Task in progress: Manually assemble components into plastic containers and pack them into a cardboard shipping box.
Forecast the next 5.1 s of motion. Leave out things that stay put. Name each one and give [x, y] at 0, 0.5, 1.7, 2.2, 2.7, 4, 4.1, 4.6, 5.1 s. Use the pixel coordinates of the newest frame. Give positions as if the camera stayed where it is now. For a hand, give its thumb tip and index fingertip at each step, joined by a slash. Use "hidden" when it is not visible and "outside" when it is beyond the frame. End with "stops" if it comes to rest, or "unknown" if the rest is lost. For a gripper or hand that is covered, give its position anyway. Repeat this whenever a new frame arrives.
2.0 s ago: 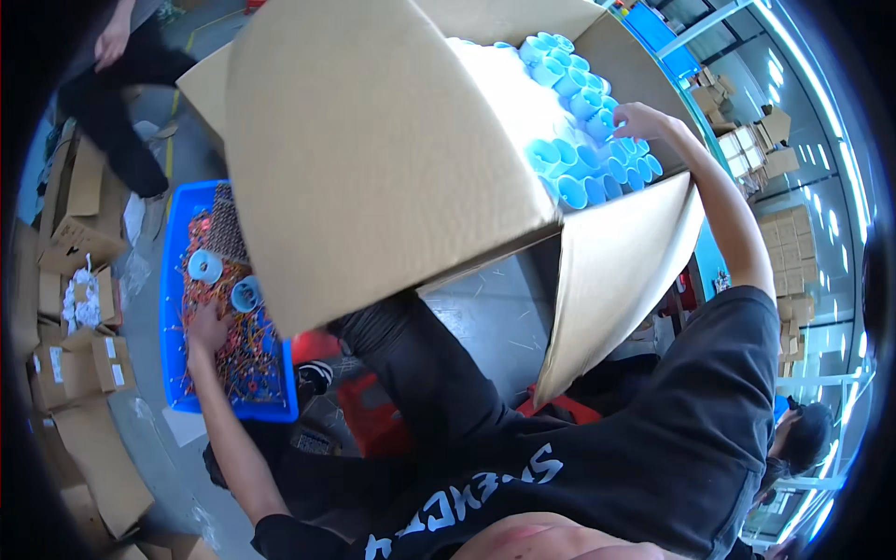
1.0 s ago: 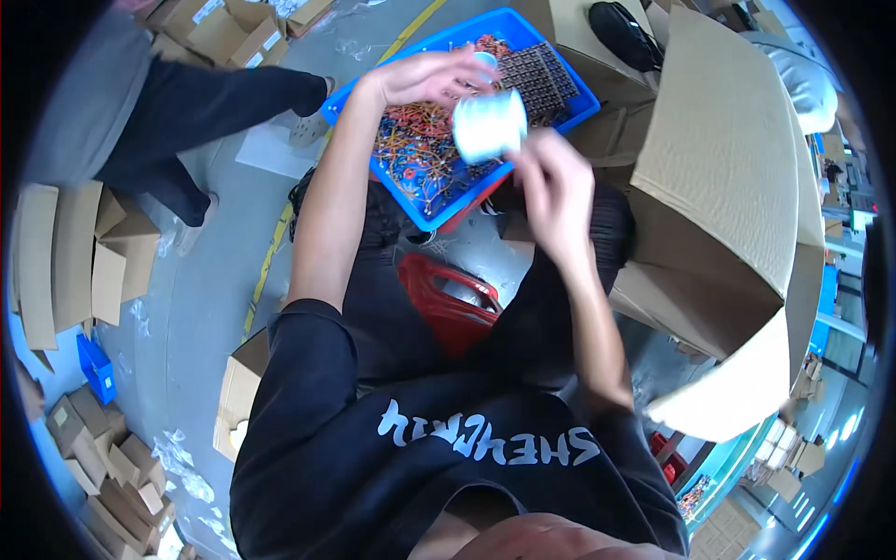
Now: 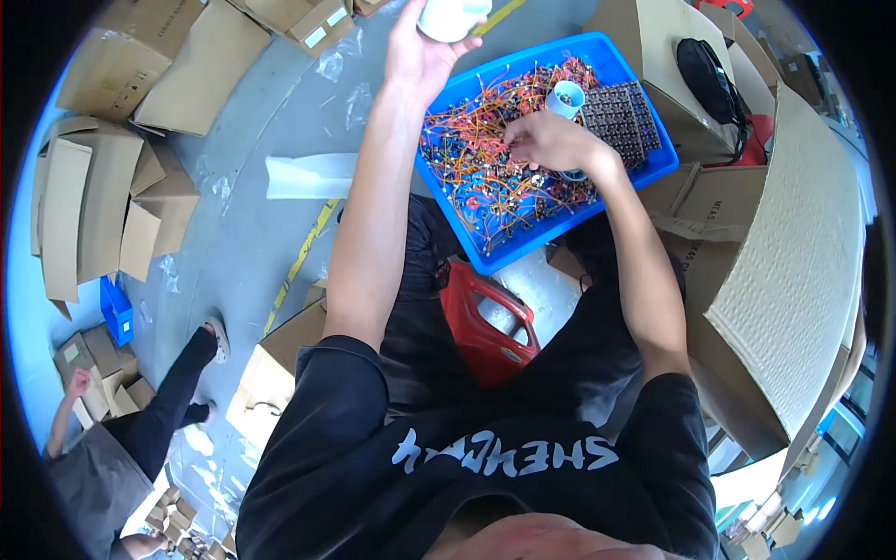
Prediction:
light blue plastic cup housing: [454, 15] [457, 28] [495, 38] [519, 40] [515, 49] [514, 52] [515, 54] [539, 55] [552, 45]
small circuit board with orange wires: [507, 144] [523, 53] [542, 50] [548, 46] [537, 53] [540, 53] [541, 54] [544, 58] [569, 78]
left hand: outside [431, 3]/[476, 4] [458, 1]/[515, 17] [480, 0]/[539, 15] [498, 21]/[550, 25] [502, 24]/[547, 31] [499, 25]/[544, 32] [528, 24]/[531, 37] [565, 51]/[545, 23]
right hand: [518, 153]/[512, 146] [532, 54]/[516, 53] [548, 62]/[552, 38] [555, 63]/[561, 41] [549, 69]/[549, 51] [557, 69]/[564, 49] [556, 64]/[568, 41] [545, 65]/[560, 35] [561, 55]/[578, 26]

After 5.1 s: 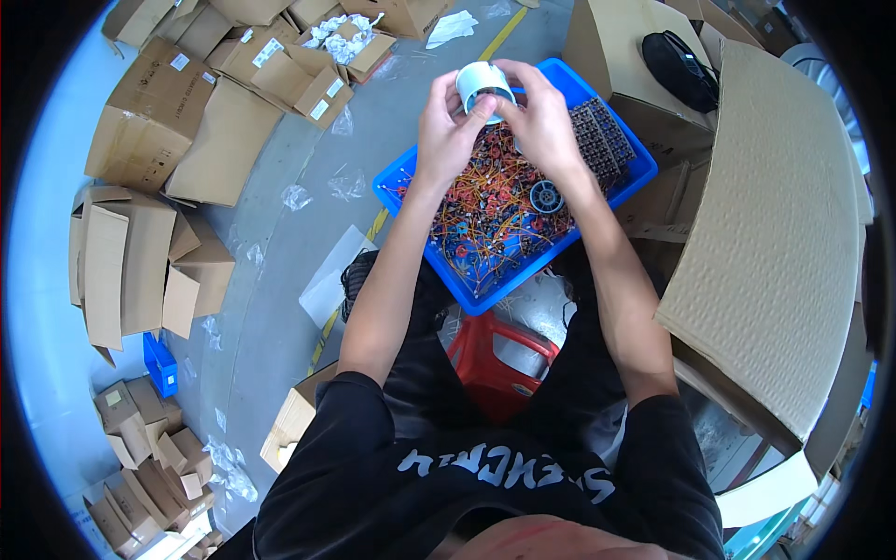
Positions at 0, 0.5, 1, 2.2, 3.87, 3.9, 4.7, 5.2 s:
light blue plastic cup housing: [486, 91] [492, 126] [566, 135] [528, 158] stops
light blue plastic cup housing: hidden hidden hidden hidden [385, 114] [387, 114] [412, 96] [446, 101]
small circuit board with orange wires: [515, 116] [544, 125] [566, 134] hidden hidden hidden hidden hidden
small circuit board with orange wires: hidden hidden hidden hidden hidden hidden [518, 85] [499, 90]
left hand: [489, 96]/[472, 74] [473, 92]/[479, 91] [509, 153]/[512, 142] [478, 196]/[481, 168] [355, 91]/[381, 87] [355, 90]/[381, 87] [379, 81]/[407, 62] [412, 87]/[439, 68]
right hand: [494, 99]/[502, 66] [495, 135]/[500, 97] [558, 137]/[571, 115] [843, 386]/[846, 379] [441, 147]/[443, 109] [449, 163]/[452, 138] [517, 86]/[507, 79] [498, 104]/[493, 84]

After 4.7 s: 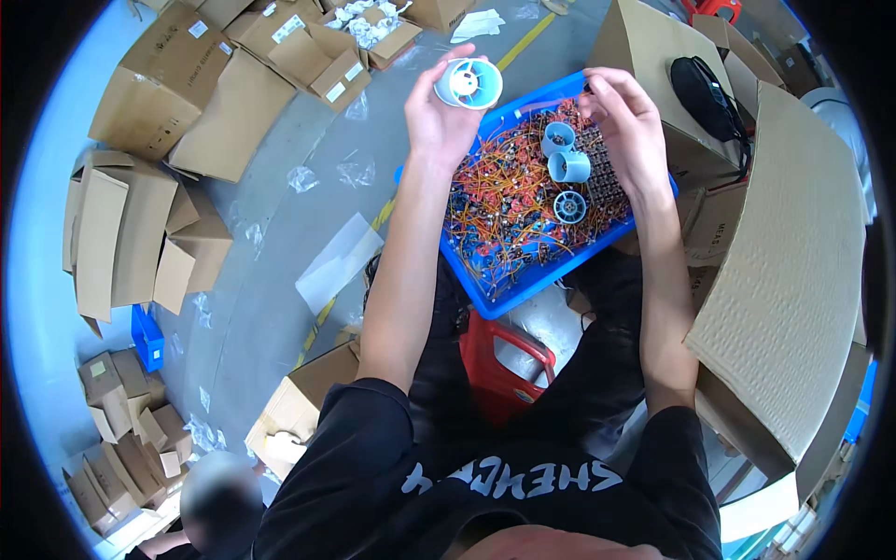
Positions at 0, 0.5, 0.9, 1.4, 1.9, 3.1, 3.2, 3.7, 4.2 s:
light blue plastic cup housing: [469, 83] [505, 94] [492, 96] [494, 95] [520, 99] [507, 103] [508, 103] [508, 115] [516, 117]
small circuit board with orange wires: [585, 92] [571, 95] [551, 100] [531, 112] [547, 96] [526, 106] [525, 105] [517, 116] [522, 115]
left hand: [437, 61]/[468, 47] [473, 73]/[502, 59] [460, 76]/[487, 61] [468, 79]/[492, 61] [491, 72]/[535, 65] [478, 79]/[518, 78] [480, 80]/[519, 83] [494, 96]/[522, 91] [497, 97]/[529, 91]
right hand: [585, 94]/[574, 84] [569, 109]/[565, 87] [544, 119]/[545, 93] [527, 125]/[527, 103] [545, 102]/[548, 90] [538, 113]/[535, 100] [538, 113]/[536, 99] [529, 126]/[530, 109] [523, 129]/[533, 116]

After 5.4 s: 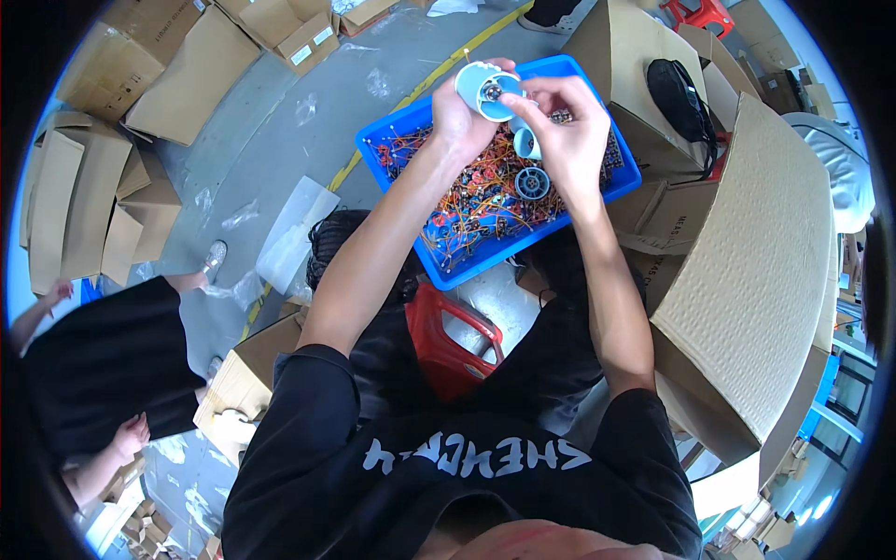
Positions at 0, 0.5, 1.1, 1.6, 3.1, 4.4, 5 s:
light blue plastic cup housing: [489, 91] [515, 99] [523, 84] [525, 107] [578, 141] stops
light blue plastic cup housing: hidden hidden hidden hidden hidden [502, 80] [427, 47]
small circuit board with orange wires: [493, 91] hidden hidden hidden [575, 141] stops
left hand: [471, 70]/[503, 65] [478, 54]/[513, 84] [531, 92]/[512, 60] [514, 79]/[514, 73] [487, 147]/[475, 145] [483, 55]/[511, 78] [398, 26]/[421, 24]
right hand: [504, 101]/[519, 84] [517, 106]/[518, 82] [525, 91]/[544, 73] [523, 119]/[531, 84] [792, 410]/[794, 403] [505, 122]/[510, 112] [456, 165]/[451, 145]

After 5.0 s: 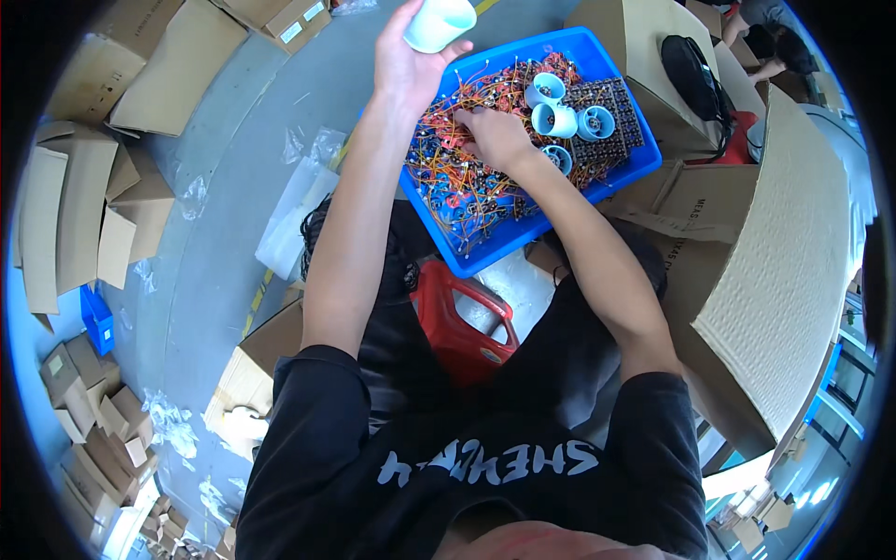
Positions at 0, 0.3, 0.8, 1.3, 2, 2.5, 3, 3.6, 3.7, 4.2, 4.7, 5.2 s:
light blue plastic cup housing: [440, 22] [453, 22] [463, 25] [448, 32] [475, 43] [494, 40] [503, 61] [506, 58] [505, 59] [499, 65] [491, 69] [499, 69]
small circuit board with orange wires: hidden hidden hidden [612, 57] [552, 49] [544, 48] [524, 51] [541, 48] [537, 48] [524, 65] [517, 74] [517, 71]
left hand: [407, 1]/outside outside outside/[466, 3] [408, 4]/[451, 2] [438, 13]/[479, 11] [451, 9]/[498, 5] [485, 21]/[535, 26] [484, 27]/[531, 38] [482, 28]/[530, 37] [477, 29]/[522, 44] [469, 27]/[510, 48] [482, 26]/[521, 51]
right hand: [468, 146]/[461, 125] [462, 150]/[452, 128] [471, 133]/[458, 108] [602, 70]/[594, 46] [551, 61]/[550, 38] [544, 62]/[550, 42] [535, 68]/[545, 51] [548, 62]/[549, 46] [547, 64]/[547, 46] [540, 73]/[539, 59] [533, 83]/[532, 66] [538, 86]/[535, 71]

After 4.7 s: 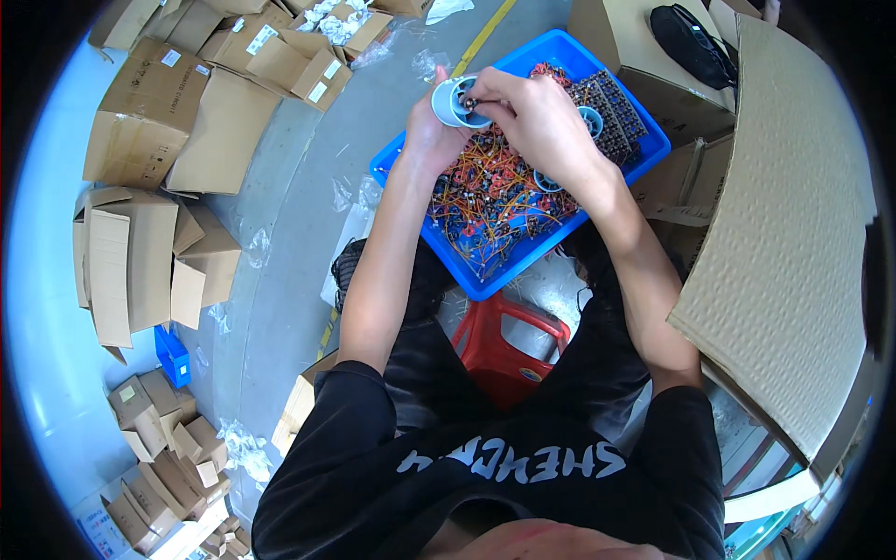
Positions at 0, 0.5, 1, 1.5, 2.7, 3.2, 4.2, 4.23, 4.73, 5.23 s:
light blue plastic cup housing: [461, 102] [462, 101] [473, 110] [471, 104] [494, 88] [513, 107] [543, 92] [544, 90] [558, 90] [586, 112]
small circuit board with orange wires: [468, 104] [464, 102] [471, 110] [475, 103] hidden hidden hidden hidden hidden [586, 111]
left hand: [430, 70]/[471, 77] [435, 67]/[475, 79] [450, 70]/[494, 82] [452, 72]/[483, 85] [485, 85]/[478, 68] [492, 72]/[491, 70] [521, 68]/[521, 60] [522, 69]/[521, 61] [534, 102]/[533, 82] [545, 139]/[529, 111]
right hand: [485, 107]/[479, 91] [488, 109]/[481, 96] [494, 114]/[489, 110] [488, 117]/[486, 97] [500, 101]/[501, 61] [519, 119]/[508, 78] [540, 108]/[545, 71] [540, 106]/[546, 70] [555, 95]/[566, 65] [576, 105]/[590, 107]

